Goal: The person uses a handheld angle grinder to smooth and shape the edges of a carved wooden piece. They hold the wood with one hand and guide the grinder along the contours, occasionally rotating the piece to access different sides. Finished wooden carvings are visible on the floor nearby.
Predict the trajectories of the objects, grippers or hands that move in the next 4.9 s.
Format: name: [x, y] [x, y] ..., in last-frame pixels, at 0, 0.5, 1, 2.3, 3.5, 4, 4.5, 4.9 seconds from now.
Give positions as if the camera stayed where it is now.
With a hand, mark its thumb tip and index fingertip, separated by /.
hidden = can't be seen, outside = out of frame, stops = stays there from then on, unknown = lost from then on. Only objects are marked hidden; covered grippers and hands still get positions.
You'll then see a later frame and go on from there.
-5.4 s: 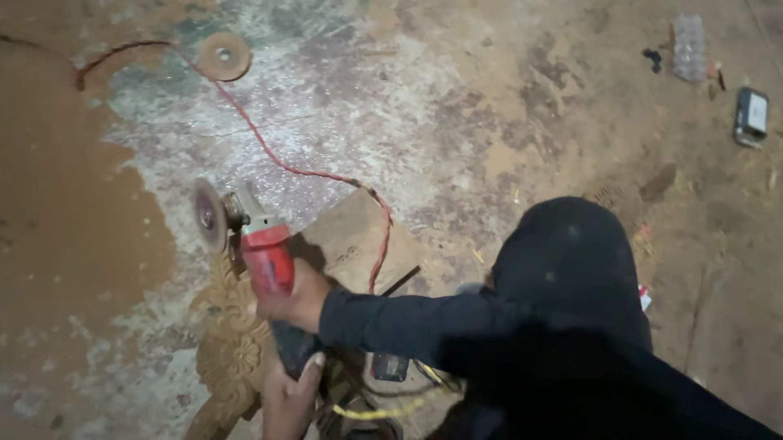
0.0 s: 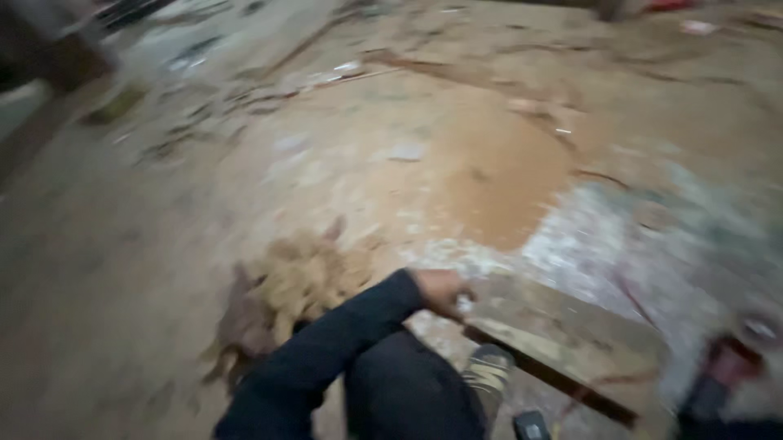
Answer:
darker brown carved wooden crest: hidden hidden [562, 238] [539, 272] [572, 264] [572, 238] [607, 206] [611, 205]
left hand: [458, 323]/[465, 300] [484, 294]/[487, 245] [508, 198]/[487, 180] [486, 210]/[481, 207] [486, 225]/[489, 231] [461, 192]/[474, 204] [478, 221]/[478, 196] [482, 233]/[485, 210]

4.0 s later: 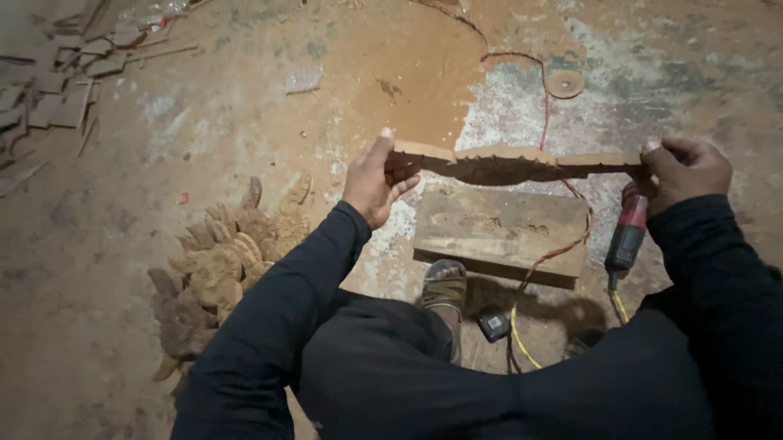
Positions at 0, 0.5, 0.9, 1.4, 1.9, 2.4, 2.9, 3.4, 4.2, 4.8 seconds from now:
darker brown carved wooden crest: [508, 165] [539, 124] [543, 122] [537, 126] stops
left hand: [383, 136]/[402, 146] [408, 166]/[405, 137] [416, 178]/[415, 151] [415, 185]/[415, 166] stops
right hand: [649, 152]/[656, 142] [670, 163]/[680, 129] [681, 160]/[687, 124] [674, 158]/[692, 122] [668, 161]/[683, 122] [667, 159]/[686, 122] [670, 157]/[685, 120] [668, 157]/[681, 119] [675, 151]/[689, 118] [674, 158]/[694, 118]

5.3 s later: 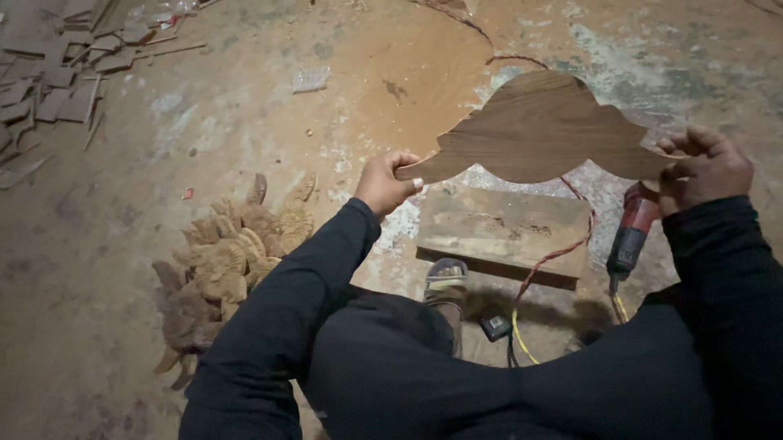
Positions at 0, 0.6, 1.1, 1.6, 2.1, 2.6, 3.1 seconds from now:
darker brown carved wooden crest: [538, 128] [555, 141] [547, 160] [553, 202] [541, 143] [528, 200] [501, 237]
left hand: [420, 184]/[420, 166] [420, 172]/[422, 151] [420, 169]/[422, 151] [415, 169]/[426, 158] [427, 198]/[429, 193] [421, 184]/[422, 200] [433, 228]/[429, 241]
right hand: [673, 164]/[684, 126] [677, 166]/[681, 133] [675, 169]/[679, 135] [686, 154]/[684, 137] [667, 162]/[664, 159] [648, 177]/[640, 188] [575, 201]/[583, 216]

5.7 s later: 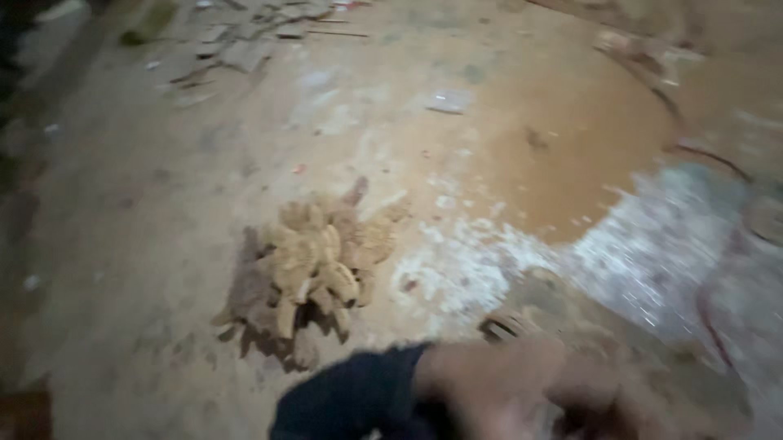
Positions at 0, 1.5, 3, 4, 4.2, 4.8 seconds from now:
red angle grinder: hidden outside outside [607, 412] [599, 407] [604, 413]
darker brown carved wooden crest: [575, 336] [575, 336] [606, 329] [581, 296] stops
left hand: [579, 386]/[614, 350] [737, 422]/outside [541, 290]/[536, 288] [550, 306]/[544, 304] [554, 308]/[548, 306] [555, 310]/[548, 308]
right hand: [776, 372]/[765, 371] outside [770, 398]/[782, 396] [604, 378]/[650, 362] [602, 378]/[646, 345] [603, 382]/[647, 355]

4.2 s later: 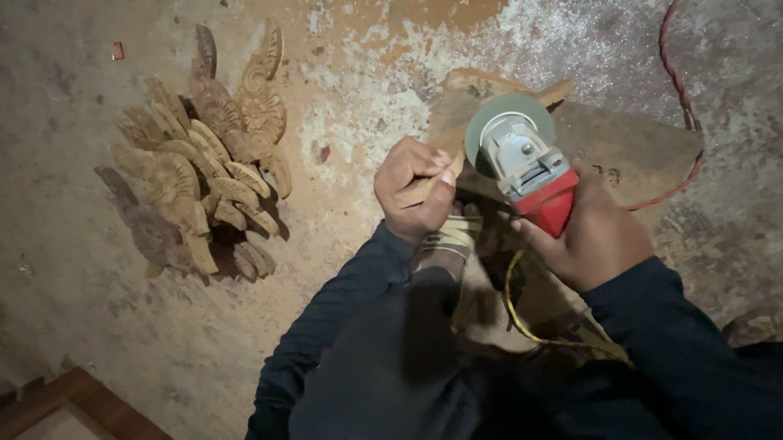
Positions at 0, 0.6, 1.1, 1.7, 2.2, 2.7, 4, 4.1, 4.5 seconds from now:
red angle grinder: [546, 199] [551, 201] [591, 194] [555, 207] [545, 205] [566, 205] [545, 209] [555, 205] [579, 196]
left hand: [445, 172]/[436, 174] [447, 176]/[435, 178] [442, 173]/[433, 176] [450, 176]/[439, 177] [453, 177]/[441, 179] [446, 179]/[437, 181] [428, 173]/[420, 175] [426, 172]/[418, 175] [412, 172]/[407, 175]
right hand: [526, 227]/[578, 161] [529, 228]/[581, 168] [564, 212]/[594, 184] [532, 232]/[585, 166] [523, 233]/[575, 167] [537, 231]/[587, 178] [525, 236]/[570, 177] [531, 231]/[575, 176] [556, 214]/[580, 192]

